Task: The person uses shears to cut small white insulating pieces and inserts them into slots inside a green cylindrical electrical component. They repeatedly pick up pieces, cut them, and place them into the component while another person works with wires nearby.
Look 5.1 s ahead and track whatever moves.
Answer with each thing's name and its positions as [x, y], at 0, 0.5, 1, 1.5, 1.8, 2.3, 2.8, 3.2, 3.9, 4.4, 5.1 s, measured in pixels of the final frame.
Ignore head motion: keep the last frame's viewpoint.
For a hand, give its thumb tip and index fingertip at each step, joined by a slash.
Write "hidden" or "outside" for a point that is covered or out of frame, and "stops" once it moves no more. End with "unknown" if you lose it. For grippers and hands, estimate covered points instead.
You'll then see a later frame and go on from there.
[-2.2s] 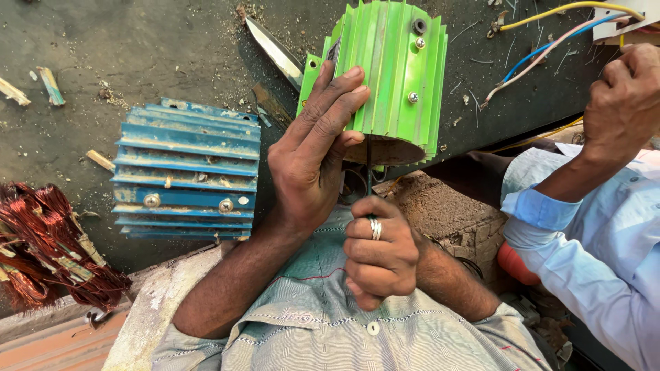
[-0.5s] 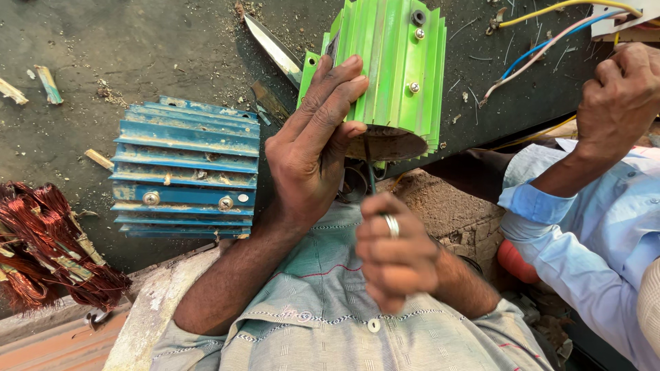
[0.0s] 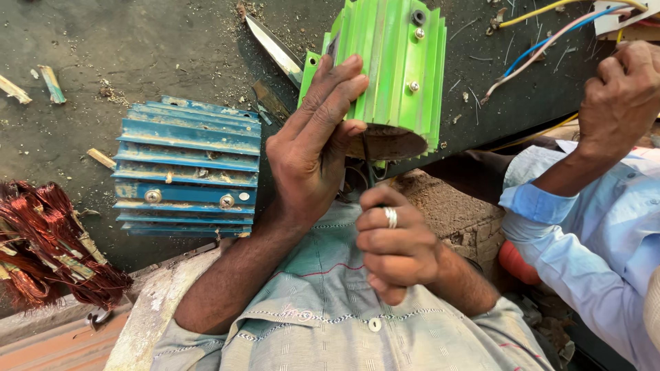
green finned motor housing: [384, 78] [381, 79] [382, 80] [381, 77] [382, 76] [385, 73] [384, 72] [376, 68] [378, 69] [396, 71] [400, 70]
green-handled screwdriver: [371, 180] [477, 182] hidden hidden hidden hidden hidden hidden hidden hidden hidden
left hand: [363, 121]/[358, 76] [366, 116]/[361, 72] [369, 117]/[362, 71] [368, 114]/[362, 68] [368, 110]/[362, 68] [372, 108]/[365, 64] [374, 109]/[367, 63] [369, 105]/[361, 60] [371, 98]/[364, 53] [382, 70]/[375, 24] [365, 50]/[357, 6]
right hand: [364, 281]/[369, 259] [502, 233]/[521, 209] [417, 90]/[443, 49] [460, 118]/[467, 90] [426, 183]/[457, 169] [531, 23]/[423, 22] outside/[402, 25] outside/[372, 16] outside [482, 87]/[458, 26] [482, 71]/[455, 11]

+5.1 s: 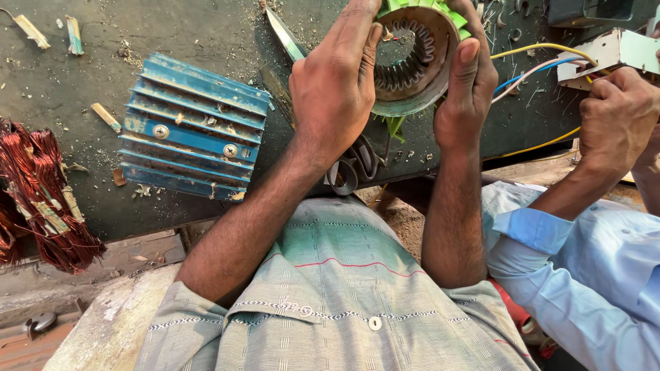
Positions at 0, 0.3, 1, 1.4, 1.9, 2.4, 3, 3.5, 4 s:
green finned motor housing: [405, 54] [406, 55] [414, 63] [421, 61] [415, 62] [412, 58] [387, 65] [407, 134] [396, 148]
left hand: [377, 33]/outside [374, 34]/outside [371, 39]/[376, 2] [374, 49]/[387, 2] [382, 77]/[388, 11] [443, 159]/[403, 67] [412, 129]/[375, 90] [377, 101]/[383, 113] [399, 112]/[383, 123]
right hand: [474, 54]/[452, 12] [476, 50]/[454, 12] [480, 59]/[455, 24] [490, 68]/[471, 18] [430, 118]/[471, 25] [440, 121]/[464, 24] [441, 90]/[454, 46] [539, 173]/[515, 118] [496, 216]/[469, 171]

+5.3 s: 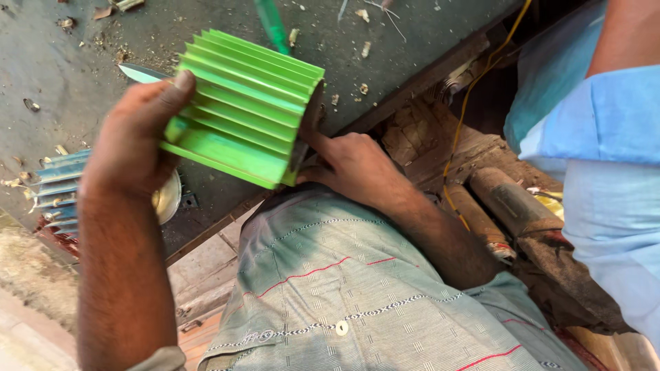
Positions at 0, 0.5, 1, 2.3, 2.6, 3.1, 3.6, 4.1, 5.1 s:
green finned motor housing: [245, 108] [274, 105] [339, 79] [384, 71] [380, 72] [378, 77] [385, 75] [381, 72] [249, 69]
left hand: [182, 77]/[209, 97] [194, 83]/[242, 103] [191, 129]/[205, 73] [219, 126]/[201, 69] [223, 128]/[201, 68] [222, 132]/[195, 79] [232, 134]/[196, 76] [230, 133]/[204, 76] [218, 97]/[229, 89]
right hand: [301, 181]/[295, 124] [328, 187]/[319, 153] [410, 152]/[408, 145] outside outside outside outside outside [279, 139]/[287, 120]

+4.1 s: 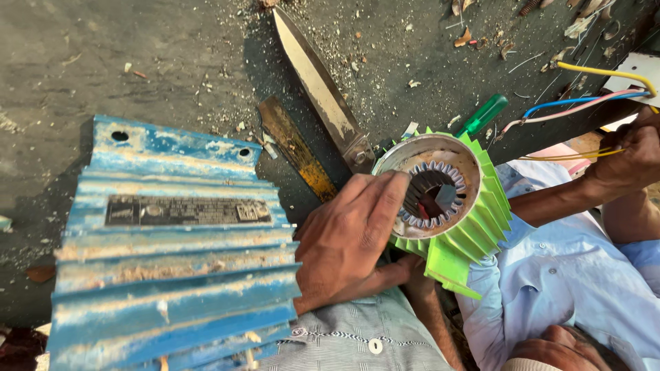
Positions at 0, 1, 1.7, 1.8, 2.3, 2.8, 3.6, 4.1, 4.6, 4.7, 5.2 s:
green finned motor housing: [437, 204] [415, 169] [422, 182] [427, 182] [431, 195] [433, 207] [434, 200] [431, 192] stops
left hand: [411, 269]/[404, 167] [406, 209]/[394, 181] [384, 246]/[409, 185] [384, 229]/[407, 178] [362, 183]/[367, 171] [374, 192]/[375, 184] [373, 191]/[364, 189] [368, 179]/[360, 177] [370, 185]/[360, 182] [368, 185]/[360, 182] [367, 195]/[361, 188]
right hand: [636, 129]/[623, 145] [372, 231]/[379, 208] [378, 200]/[377, 182] [377, 205]/[381, 191] [635, 89]/[615, 120] [634, 92]/[613, 118] [627, 107]/[629, 80] [613, 112]/[604, 91] [598, 112]/[596, 88] [599, 110]/[598, 88] [601, 115]/[597, 100]

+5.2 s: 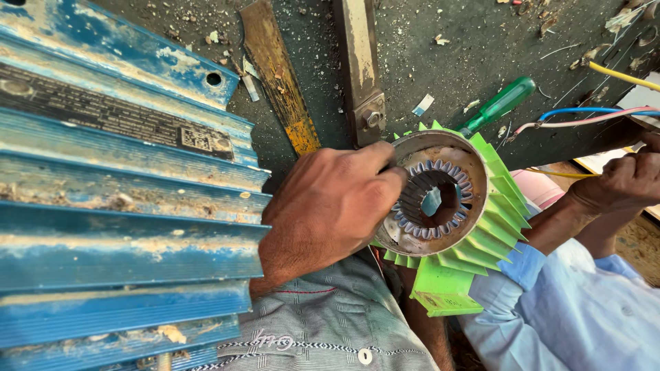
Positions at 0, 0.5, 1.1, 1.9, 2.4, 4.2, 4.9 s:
green finned motor housing: [443, 208] [453, 209] [538, 217] [508, 209] [500, 247] hidden outside
large metal shears: [371, 118] [371, 118] [371, 118] [371, 118] [371, 118] [371, 118] [448, 60]
left hand: [398, 197]/[391, 187] [454, 207]/[415, 183] [534, 155]/[421, 75] [513, 158]/[412, 85] [508, 192]/[434, 164] outside outside
right hand: [632, 159]/[631, 143] [352, 224]/[344, 215] [404, 272]/[436, 196] [433, 173]/[429, 170] [433, 201]/[443, 189] unknown

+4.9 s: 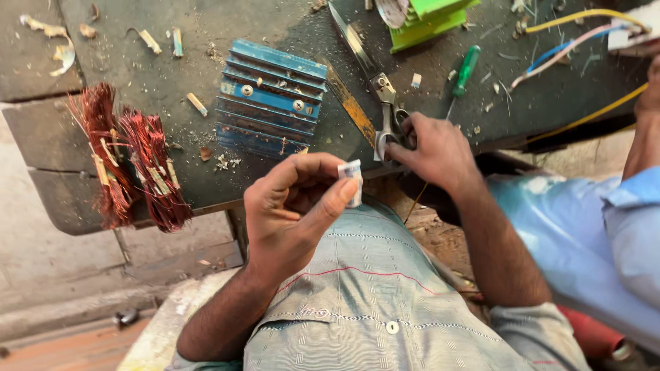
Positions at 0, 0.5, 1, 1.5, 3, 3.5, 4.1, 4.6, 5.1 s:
large metal shears: [384, 89] [446, 189] [421, 207] [410, 209] [408, 208] [407, 209] [407, 211] [404, 205] [403, 203]
small white insulating piece with blue print: [351, 181] [382, 145] [420, 119] [426, 110] [434, 123] [439, 135] [443, 144] [445, 156] [449, 167]
left hand: [347, 187]/[343, 170] [378, 146]/[373, 137] [412, 139]/[405, 119] [412, 142]/[403, 112] [420, 155]/[409, 124] [420, 163]/[416, 129] [425, 171]/[422, 140] [429, 178]/[427, 148] [432, 189]/[434, 161]
right hand: [389, 149]/[406, 133] [416, 285]/[406, 244] [443, 302]/[401, 251] [436, 307]/[402, 261] [408, 289]/[408, 260] [420, 300]/[406, 260] [415, 305]/[405, 260] [407, 297]/[400, 256] [404, 298]/[399, 254]

